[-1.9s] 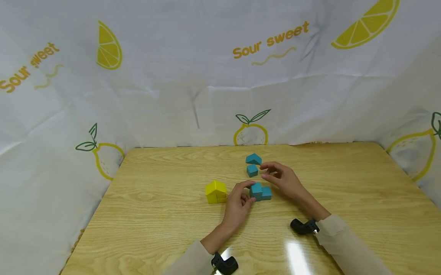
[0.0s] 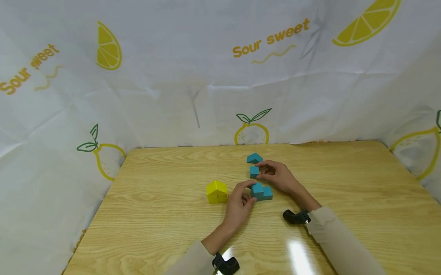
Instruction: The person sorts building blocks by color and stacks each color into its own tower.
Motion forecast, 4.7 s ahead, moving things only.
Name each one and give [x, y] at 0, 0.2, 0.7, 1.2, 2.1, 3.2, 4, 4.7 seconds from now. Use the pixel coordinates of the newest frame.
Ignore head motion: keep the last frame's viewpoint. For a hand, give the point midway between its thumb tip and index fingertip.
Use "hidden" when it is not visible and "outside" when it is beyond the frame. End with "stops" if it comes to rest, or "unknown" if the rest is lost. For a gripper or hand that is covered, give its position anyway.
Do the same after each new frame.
teal cube block: [254, 172] [255, 172] [257, 171] [263, 171] [270, 185] [268, 189] stops
right hand: [263, 172] [263, 172] [266, 171] [272, 170] [280, 185] [278, 188] unknown

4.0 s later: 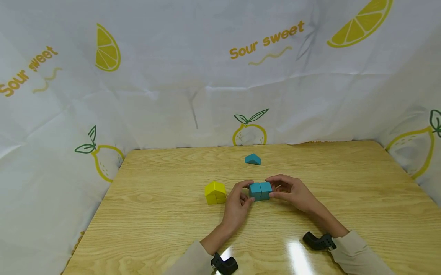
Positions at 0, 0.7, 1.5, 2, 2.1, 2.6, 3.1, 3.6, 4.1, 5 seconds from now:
teal triangular block: [253, 159] [253, 159] [253, 159] [253, 159] [253, 159] [252, 159] [252, 159] [253, 161] [255, 163] [263, 170]

